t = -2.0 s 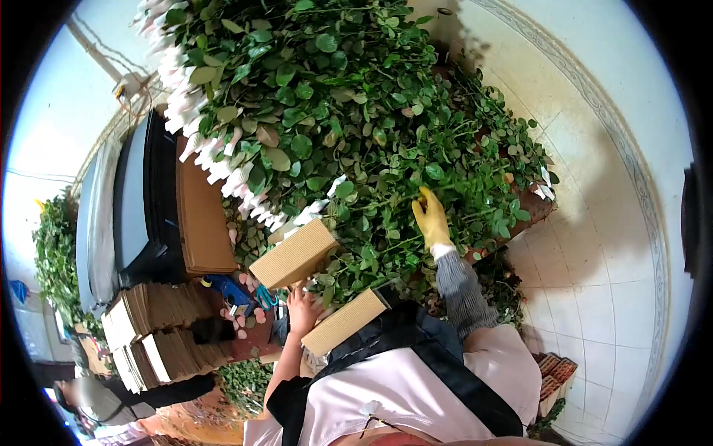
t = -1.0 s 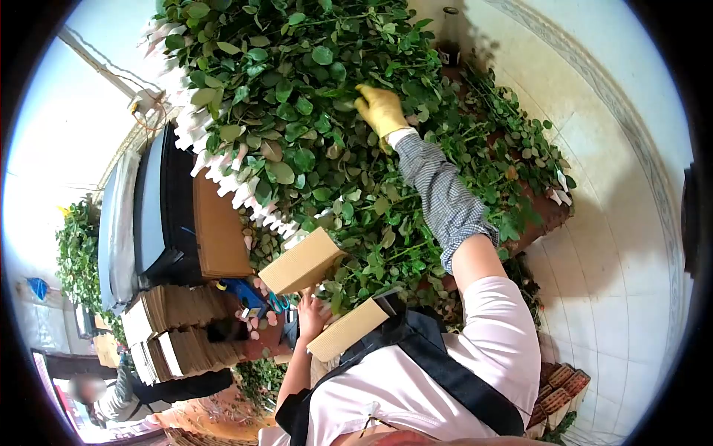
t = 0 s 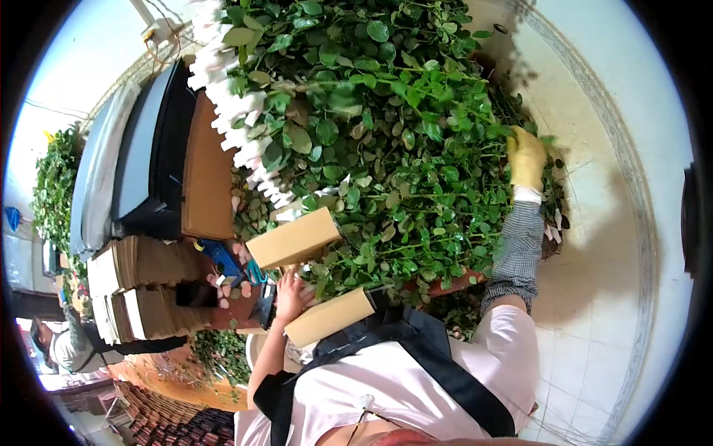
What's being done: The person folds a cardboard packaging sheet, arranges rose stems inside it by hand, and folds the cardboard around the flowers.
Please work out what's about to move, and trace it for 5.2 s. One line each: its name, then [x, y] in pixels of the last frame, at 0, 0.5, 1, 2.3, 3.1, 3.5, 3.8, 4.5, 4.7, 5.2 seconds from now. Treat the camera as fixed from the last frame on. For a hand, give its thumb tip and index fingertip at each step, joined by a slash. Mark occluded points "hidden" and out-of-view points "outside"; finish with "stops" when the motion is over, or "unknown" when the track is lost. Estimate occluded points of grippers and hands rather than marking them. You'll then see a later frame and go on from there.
leafy rose stem: [423, 95] [359, 136] [363, 253] hidden hidden hidden hidden hidden hidden hidden
left hand: [312, 293]/[302, 283] [313, 294]/[301, 283] [310, 292]/[301, 279] [314, 296]/[309, 291] [299, 291]/[296, 293] [264, 297]/[266, 300] [293, 278]/[288, 281] [291, 271]/[290, 272] [275, 280]/[278, 281] [281, 285]/[281, 284]
right hand: [511, 132]/[517, 125] [391, 138]/[384, 130] [395, 247]/[388, 243] [319, 298]/[322, 290] [322, 287]/[327, 281] [311, 285]/[316, 277] [321, 277]/[324, 268] [317, 269]/[325, 263] [324, 264]/[327, 258] [324, 262]/[328, 257]

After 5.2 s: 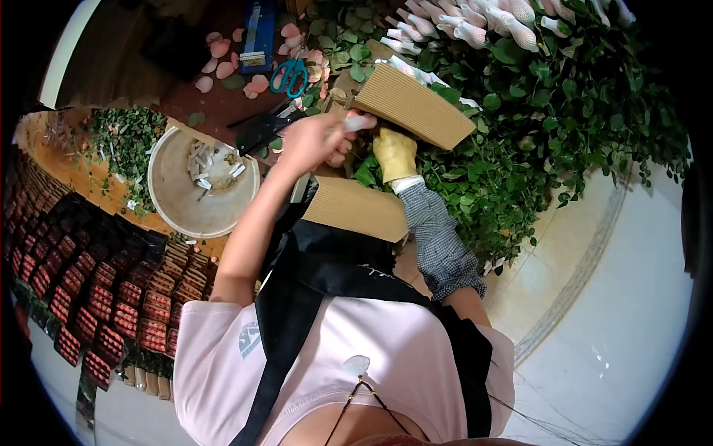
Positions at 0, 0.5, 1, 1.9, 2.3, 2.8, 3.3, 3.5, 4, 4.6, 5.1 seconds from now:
left hand: [337, 132]/[331, 126] [264, 151]/[268, 149] [327, 165]/[340, 153] [327, 139]/[324, 146] [344, 164]/[346, 150] [302, 131]/[298, 122] [336, 156]/[326, 155] [316, 133]/[306, 139] [318, 135]/[309, 137] [329, 167]/[322, 163] [300, 133]/[291, 138]
right hand: [375, 138]/[383, 136] [350, 171]/[350, 157] [354, 172]/[356, 160] [352, 168]/[356, 167] [353, 170]/[361, 169] [351, 169]/[354, 170] [351, 168]/[354, 169] [351, 170]/[354, 167] stops

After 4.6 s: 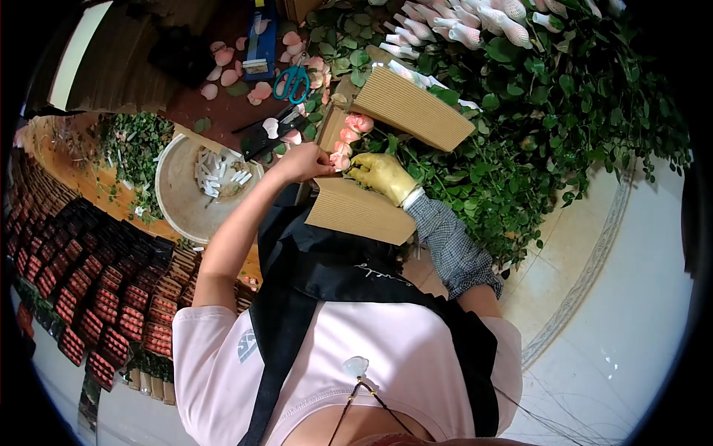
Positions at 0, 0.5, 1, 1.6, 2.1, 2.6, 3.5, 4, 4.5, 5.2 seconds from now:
large corrugated cardboard sheet: hidden hidden hidden hidden hidden hidden outside outside [538, 82] [424, 95]
left hand: [332, 171]/[325, 167] [303, 137]/[294, 143] [325, 156]/[327, 149] [336, 170]/[343, 155] [345, 136]/[336, 117] [340, 133]/[333, 126] [353, 142]/[353, 144] [352, 143]/[351, 143] [346, 136]/[349, 150] [326, 163]/[316, 163]
right hand: [351, 173]/[358, 170] [353, 172]/[355, 166] [346, 170]/[352, 161] [364, 149]/[366, 146] [362, 150]/[366, 134] [367, 140]/[372, 136] [329, 66]/[322, 24] outside [474, 223]/[473, 208] [383, 176]/[381, 144]

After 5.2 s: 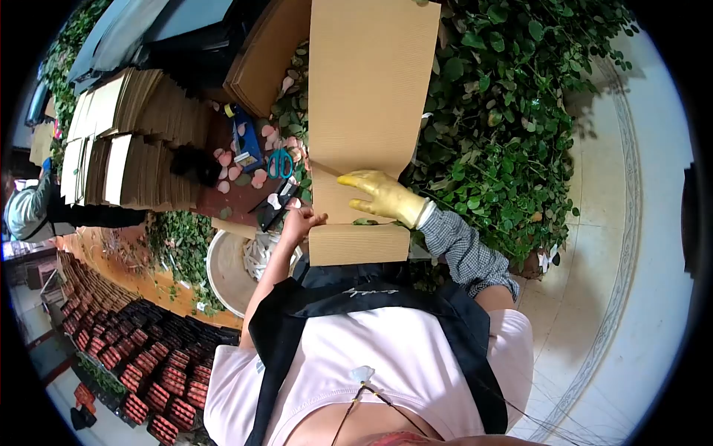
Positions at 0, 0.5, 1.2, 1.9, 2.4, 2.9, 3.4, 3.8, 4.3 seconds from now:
large corrugated cardboard sheet: [368, 128] [358, 115] [355, 143] [355, 146] [356, 138] [359, 137] stops
small cardboard strip: hidden hidden hidden [135, 165] [331, 194] [325, 182] [329, 180] [341, 191] [348, 191]
black stapler: [275, 205] [275, 205] [275, 205] [275, 205] [275, 205] [285, 189] [278, 201] stops
left hand: [324, 215]/[319, 219] [327, 188]/[323, 184] [259, 144]/[250, 128] [161, 182]/[122, 171] [328, 191]/[317, 202] [291, 193]/[285, 195] [344, 206]/[336, 205] [353, 220]/[344, 212] [357, 219]/[349, 210]
right hand: [352, 203]/[342, 180] [359, 215]/[334, 176] [349, 207]/[334, 177] [350, 209]/[335, 177] [352, 197]/[352, 190] [346, 215]/[332, 180] [349, 206]/[338, 185] [378, 245]/[378, 235] [449, 167]/[448, 169]

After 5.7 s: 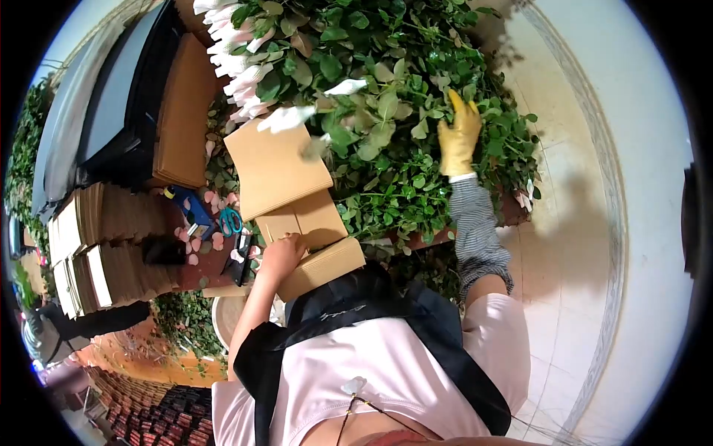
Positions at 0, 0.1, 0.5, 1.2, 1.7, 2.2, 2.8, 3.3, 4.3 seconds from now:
leafy rose stem: hidden hidden hidden [382, 136] [388, 100] [347, 232] [349, 236] [350, 232] hidden
leafy rose stem: hidden hidden hidden hidden hidden hidden [376, 129] [361, 148] [351, 222]
leafy rose stem: [384, 114] [382, 127] [367, 161] [349, 140] [349, 140] [349, 140] [349, 140] [349, 140] [374, 134]
left hand: [304, 245]/[296, 241] [305, 246]/[297, 241] [304, 245]/[298, 240] [302, 243]/[296, 240] [300, 244]/[293, 240] [271, 232]/[279, 231] [292, 254]/[292, 249] [292, 254]/[289, 245] [291, 252]/[289, 238]
right hand: [439, 122]/[449, 94] [420, 142]/[428, 112] [383, 180]/[390, 173] [391, 136]/[394, 127] [419, 119]/[418, 104] [374, 230]/[370, 229] [373, 135]/[372, 123] [397, 149]/[392, 140] [387, 135]/[390, 125]

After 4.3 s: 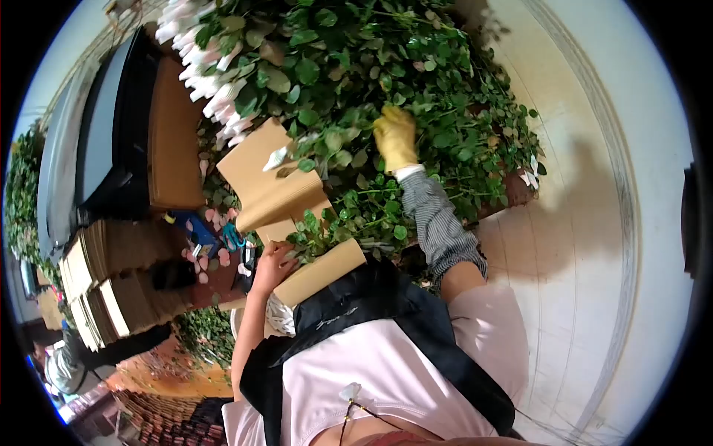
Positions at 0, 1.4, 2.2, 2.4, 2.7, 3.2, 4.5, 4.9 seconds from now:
leafy rose stem: [362, 132] [351, 220] hidden hidden hidden hidden hidden hidden
leafy rose stem: hidden [394, 127] [349, 220] [345, 221] [353, 211] [353, 211] hidden hidden
leafy rose stem: hidden hidden hidden hidden hidden [349, 39] [346, 199] [334, 202]
left hand: [294, 261]/[291, 247] [284, 260]/[285, 236] [286, 260]/[280, 241] [288, 257]/[280, 240] [287, 258]/[285, 234] [288, 258]/[285, 235] [261, 263]/[261, 258] [285, 268]/[282, 274]
right hand: [376, 130]/[378, 120] [400, 127]/[403, 116] [363, 217]/[362, 216] [364, 215]/[357, 211] [363, 87]/[362, 57] [362, 43]/[361, 38] [360, 213]/[346, 195] [316, 253]/[316, 250]

